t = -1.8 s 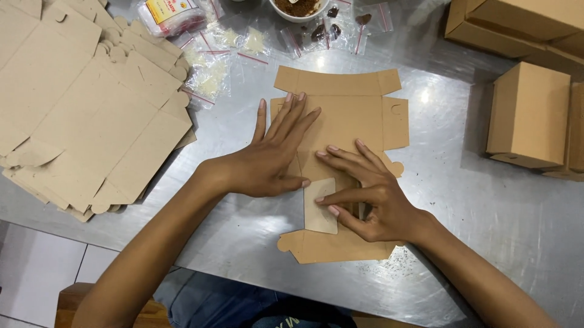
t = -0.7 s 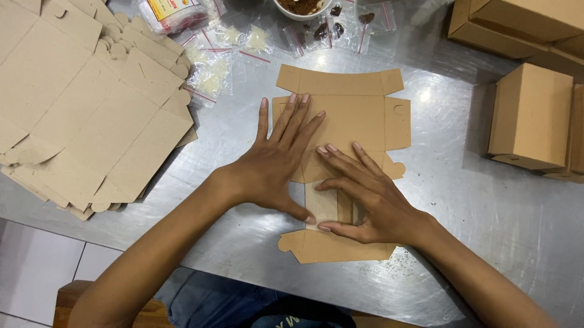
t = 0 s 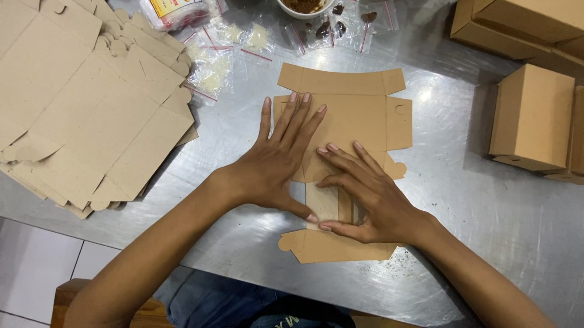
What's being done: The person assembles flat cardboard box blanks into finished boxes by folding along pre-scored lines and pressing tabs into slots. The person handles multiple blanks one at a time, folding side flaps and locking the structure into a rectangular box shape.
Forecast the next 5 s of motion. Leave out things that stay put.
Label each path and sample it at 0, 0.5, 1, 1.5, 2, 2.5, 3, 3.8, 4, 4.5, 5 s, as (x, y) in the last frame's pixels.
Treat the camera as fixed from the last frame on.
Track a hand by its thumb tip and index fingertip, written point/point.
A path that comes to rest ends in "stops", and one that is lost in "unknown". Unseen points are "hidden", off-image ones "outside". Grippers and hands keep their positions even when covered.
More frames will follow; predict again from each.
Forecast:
brown cardboard box blank: (343, 163) (343, 163) (343, 163) (344, 165) (343, 165) (343, 165) (343, 166) (342, 166) (342, 165) (343, 165) (353, 173)
left hand: (319, 226)/(322, 110) (322, 199)/(322, 111) (323, 194)/(328, 116) (318, 227)/(325, 115) (315, 226)/(324, 116) (310, 214)/(325, 117) (312, 189)/(325, 116) (311, 228)/(330, 124) (309, 234)/(333, 130) (310, 222)/(334, 131) (305, 207)/(316, 192)
right hand: (319, 230)/(319, 188) (319, 230)/(318, 169) (319, 230)/(320, 163) (319, 231)/(320, 164) (320, 230)/(320, 165) (320, 230)/(320, 165) (320, 231)/(319, 165) (320, 230)/(321, 165) (321, 230)/(321, 164) (340, 200)/(337, 166) (449, 194)/(436, 145)

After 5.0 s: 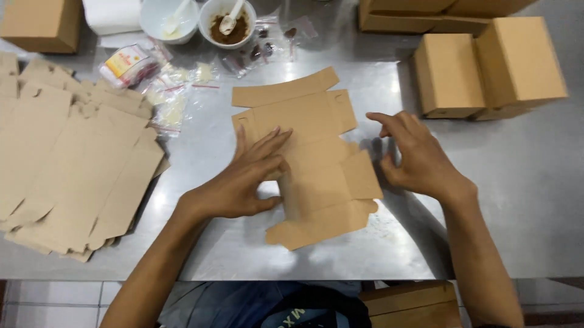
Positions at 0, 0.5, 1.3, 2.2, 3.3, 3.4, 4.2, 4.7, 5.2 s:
brown cardboard box blank: (307, 159) (316, 162) (266, 194) (263, 169) (253, 158) stops
left hand: (275, 200)/(280, 184) (301, 191)/(289, 185) (283, 132)/(281, 91) (308, 166)/(304, 127) (303, 193)/(304, 128) stops
right hand: (392, 156)/(366, 118) (400, 168)/(363, 141) (387, 166)/(351, 132) (328, 172)/(322, 145) (311, 191)/(309, 101) (312, 192)/(311, 101) (311, 153)/(329, 88) (321, 130)/(341, 82) (311, 150)/(326, 88)

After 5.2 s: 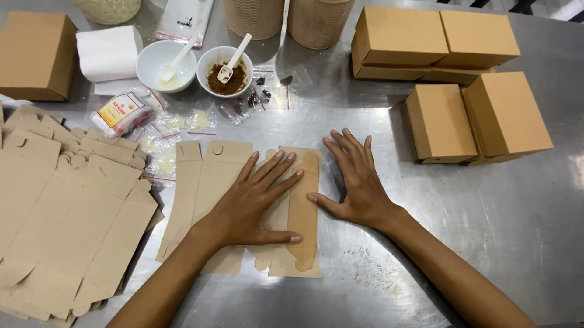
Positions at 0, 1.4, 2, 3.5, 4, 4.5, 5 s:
left hand: (301, 245)/(304, 175) (299, 244)/(303, 176) (300, 244)/(303, 176) (300, 244)/(302, 175) (301, 245)/(303, 175) (301, 245)/(301, 173) (284, 220)/(290, 161)
right hand: (308, 198)/(322, 139) (304, 237)/(306, 178) (312, 189)/(320, 175) (308, 249)/(295, 185) (310, 213)/(306, 162) (315, 186)/(317, 151) (311, 197)/(314, 154)

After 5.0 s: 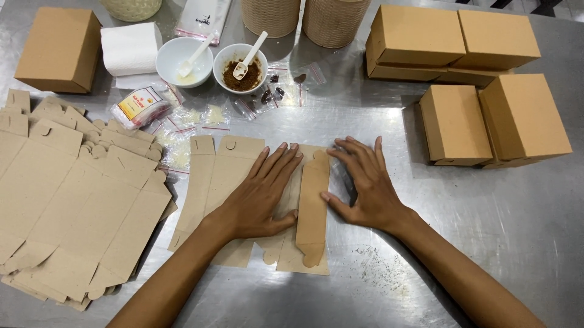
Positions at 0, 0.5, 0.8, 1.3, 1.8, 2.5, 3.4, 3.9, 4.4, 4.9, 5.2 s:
brown cardboard box blank: (258, 203) (259, 202) (260, 202) (262, 203) (263, 190) (283, 177) (286, 204) (284, 207) (284, 207) (281, 210) (277, 210)
left hand: (295, 215)/(303, 158) (310, 225)/(305, 154) (312, 228)/(304, 154) (308, 227)/(301, 152) (233, 176)/(284, 159) (170, 144)/(208, 107) (255, 166)/(257, 127) (312, 204)/(305, 158) (314, 210)/(307, 158) (320, 229)/(318, 171) (320, 235)/(318, 172)
right hand: (322, 194)/(327, 151) (319, 236)/(309, 186) (322, 234)/(333, 191) (324, 222)/(350, 205) (341, 205)/(346, 196) (362, 157)/(363, 177) (349, 173)/(336, 184) (359, 173)/(332, 177) (358, 194)/(336, 188) (362, 183)/(345, 176) (357, 186)/(336, 185)

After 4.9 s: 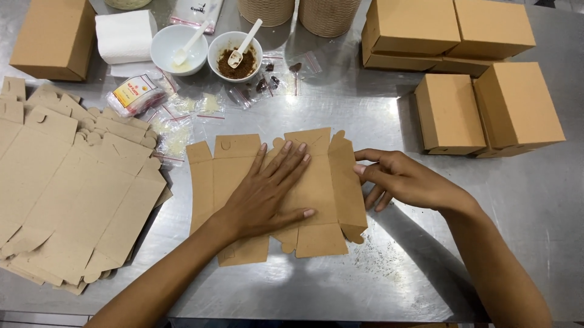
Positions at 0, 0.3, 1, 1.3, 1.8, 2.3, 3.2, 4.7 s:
left hand: (314, 214)/(312, 157) (314, 220)/(313, 159) (316, 232)/(319, 176) (316, 227)/(311, 179) stops
right hand: (355, 167)/(339, 162) (350, 171)/(330, 171) (326, 222)/(325, 134) (327, 212)/(327, 133) (327, 188)/(330, 129) (325, 162)/(330, 136) (329, 171)/(332, 127) (326, 194)/(337, 121)

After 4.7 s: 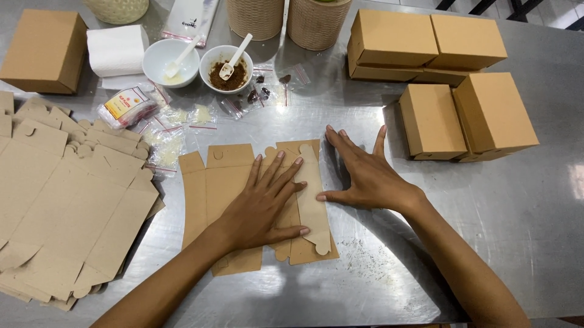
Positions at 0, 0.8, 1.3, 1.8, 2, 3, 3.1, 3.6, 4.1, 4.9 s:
brown cardboard box blank: (263, 206) (261, 205) (262, 205) (261, 204) (262, 204) (258, 206) (259, 206) (259, 205) (268, 207) (347, 202)
left hand: (310, 233)/(305, 187) (310, 233)/(305, 187) (310, 233)/(304, 187) (310, 232)/(304, 187) (310, 233)/(303, 188) (307, 233)/(301, 170) (307, 234)/(300, 170) (306, 232)/(300, 168) (295, 230)/(285, 140) (254, 193)/(258, 186)
right hand: (318, 201)/(327, 130) (318, 180)/(327, 136) (318, 202)/(323, 137) (316, 240)/(317, 140) (318, 241)/(318, 140) (317, 164)/(332, 113) (317, 161)/(319, 124) (316, 164)/(314, 158) (345, 150)/(343, 141) (410, 117)/(394, 107)

